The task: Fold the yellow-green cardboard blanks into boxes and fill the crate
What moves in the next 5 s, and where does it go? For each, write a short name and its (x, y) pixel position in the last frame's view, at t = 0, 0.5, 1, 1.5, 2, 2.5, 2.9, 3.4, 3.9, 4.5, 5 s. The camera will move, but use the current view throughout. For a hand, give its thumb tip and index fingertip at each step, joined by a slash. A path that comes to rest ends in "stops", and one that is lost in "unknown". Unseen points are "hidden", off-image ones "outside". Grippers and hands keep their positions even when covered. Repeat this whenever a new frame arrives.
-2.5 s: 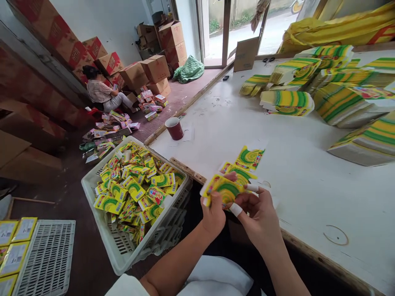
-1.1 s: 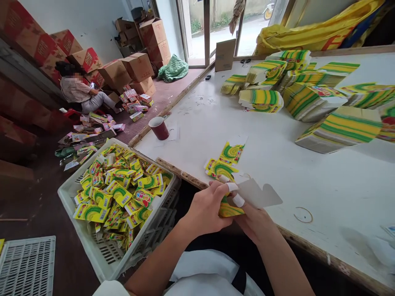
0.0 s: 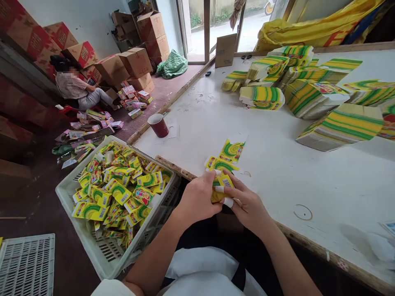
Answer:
yellow-green carton blank: (221, 165) (223, 170) (209, 177) (219, 185) (221, 187) (228, 200) (224, 188) (219, 192) (178, 199) (123, 209) (123, 209)
yellow-green carton blank: hidden hidden (220, 165) (220, 165) (220, 165) (220, 165) (220, 165) (220, 165) (221, 167) (200, 177) (219, 181)
left hand: (218, 200)/(217, 177) (111, 172)/(135, 163) (199, 173)/(203, 166) (210, 179)/(209, 174) (225, 204)/(217, 176) (224, 211)/(227, 185) (218, 200)/(216, 180) (217, 204)/(214, 186) (127, 174)/(152, 162) (193, 175)/(202, 167) (203, 176)/(206, 171)
right hand: (226, 196)/(215, 192) (235, 182)/(232, 174) (222, 194)/(230, 177) (230, 190)/(228, 187) (234, 191)/(246, 172) (232, 189)/(219, 172) (232, 192)/(230, 171) (229, 201)/(222, 195) (232, 180)/(229, 172) (214, 197)/(219, 180) (233, 188)/(233, 189)

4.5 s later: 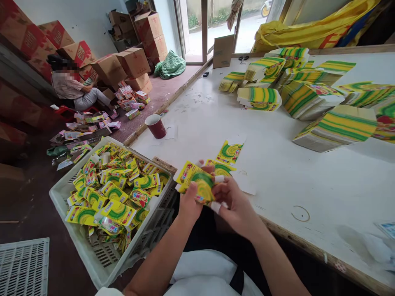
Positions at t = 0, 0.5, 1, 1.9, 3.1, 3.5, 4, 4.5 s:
yellow-green carton blank: (197, 182) (217, 185) (227, 195) (216, 193) (89, 206) stops
yellow-green carton blank: (220, 169) (220, 169) (220, 169) (220, 169) (222, 170) (206, 180) (217, 179) (206, 184)
left hand: (190, 178)/(200, 169) (201, 178)/(204, 174) (229, 211)/(222, 184) (212, 200)/(211, 183) (183, 170)/(184, 169) (206, 173)/(213, 165) (210, 167)/(226, 162) (185, 178)/(212, 170)
right hand: (212, 200)/(217, 183) (232, 191)/(231, 191) (234, 194)/(247, 169) (225, 198)/(223, 178) (232, 183)/(234, 170) (220, 194)/(227, 173) (226, 192)/(232, 176) (212, 197)/(221, 177)

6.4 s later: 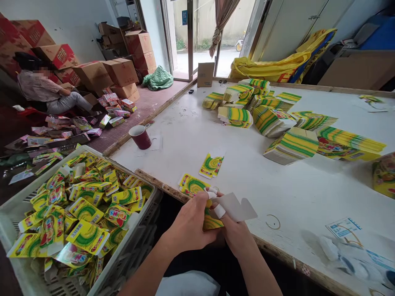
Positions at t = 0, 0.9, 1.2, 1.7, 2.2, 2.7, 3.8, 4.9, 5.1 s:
yellow-green carton blank: (213, 217) (205, 208) (206, 211) (130, 180) hidden hidden hidden hidden hidden
yellow-green carton blank: (194, 186) (194, 186) (194, 186) (194, 186) (195, 188) (194, 186) (189, 190) (199, 204) (206, 206)
left hand: (215, 230)/(215, 201) (200, 221)/(200, 201) (197, 226)/(201, 209) (148, 184)/(140, 177) (157, 182)/(157, 178) (170, 186)/(169, 182) (178, 180)/(194, 177) (212, 227)/(204, 193) (215, 219)/(204, 193)
right hand: (213, 202)/(210, 188) (213, 214)/(201, 204) (207, 221)/(206, 220) (206, 198)/(206, 192) (211, 197)/(207, 195) (209, 200)/(205, 194) (195, 205)/(202, 208) (212, 207)/(199, 209) (217, 204)/(228, 177)

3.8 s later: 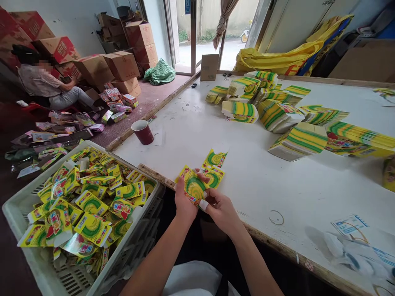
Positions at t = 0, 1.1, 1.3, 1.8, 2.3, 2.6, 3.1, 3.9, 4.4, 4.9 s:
yellow-green carton blank: (193, 185) (202, 198) (209, 201) (213, 212) (207, 197) (205, 199) (129, 167) (110, 172) stops
yellow-green carton blank: (213, 177) (213, 177) (213, 177) (213, 177) (213, 177) (213, 177) (213, 177) (206, 169) (200, 177) (192, 173)
left hand: (182, 175)/(197, 172) (215, 221)/(207, 188) (218, 214)/(207, 188) (215, 220)/(216, 202) (204, 208)/(200, 188) (209, 211)/(204, 190) (128, 175)/(139, 173) (204, 176)/(195, 167) (196, 175)/(197, 174) (186, 172)/(186, 168)
right hand: (198, 200)/(205, 203) (216, 202)/(203, 204) (221, 199)/(232, 173) (222, 202)/(208, 186) (217, 203)/(212, 185) (215, 205)/(207, 199) (213, 189)/(224, 172) (206, 188)/(211, 174) (216, 211)/(205, 203) (327, 243)/(319, 228)

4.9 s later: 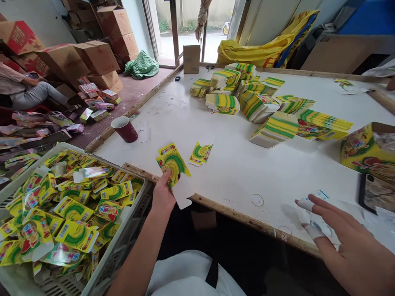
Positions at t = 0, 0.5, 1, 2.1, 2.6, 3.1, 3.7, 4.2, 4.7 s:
yellow-green carton blank: (173, 167) (183, 188) (174, 186) (197, 199) (209, 207) (202, 198) (194, 193) hidden hidden
yellow-green carton blank: (201, 154) (201, 154) (201, 154) (201, 154) (201, 154) (201, 154) (201, 154) (198, 155) (203, 166)
left hand: (171, 167)/(172, 164) (176, 178)/(193, 171) (158, 181)/(181, 172) (206, 210)/(198, 176) (212, 226)/(207, 200) (208, 212)/(200, 189) (197, 203)/(188, 178) (107, 191)/(121, 179) (176, 187)/(179, 189)
right hand: (297, 217)/(291, 205) (202, 192)/(204, 188) (186, 208)/(188, 196) (214, 196)/(207, 193) unknown

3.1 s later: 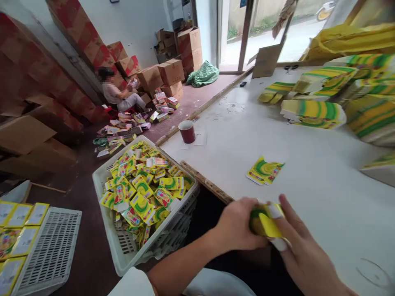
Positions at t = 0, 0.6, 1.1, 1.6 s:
yellow-green carton blank: (267, 221) (259, 212) hidden hidden
yellow-green carton blank: (265, 170) (265, 170) (259, 168) (264, 182)
left hand: (271, 242)/(261, 209) (261, 225)/(251, 192) (168, 178)/(179, 171) (234, 197)/(236, 199)
right hand: (276, 229)/(264, 207) (263, 224)/(268, 201) (267, 170)/(266, 160) (291, 189)/(286, 178)

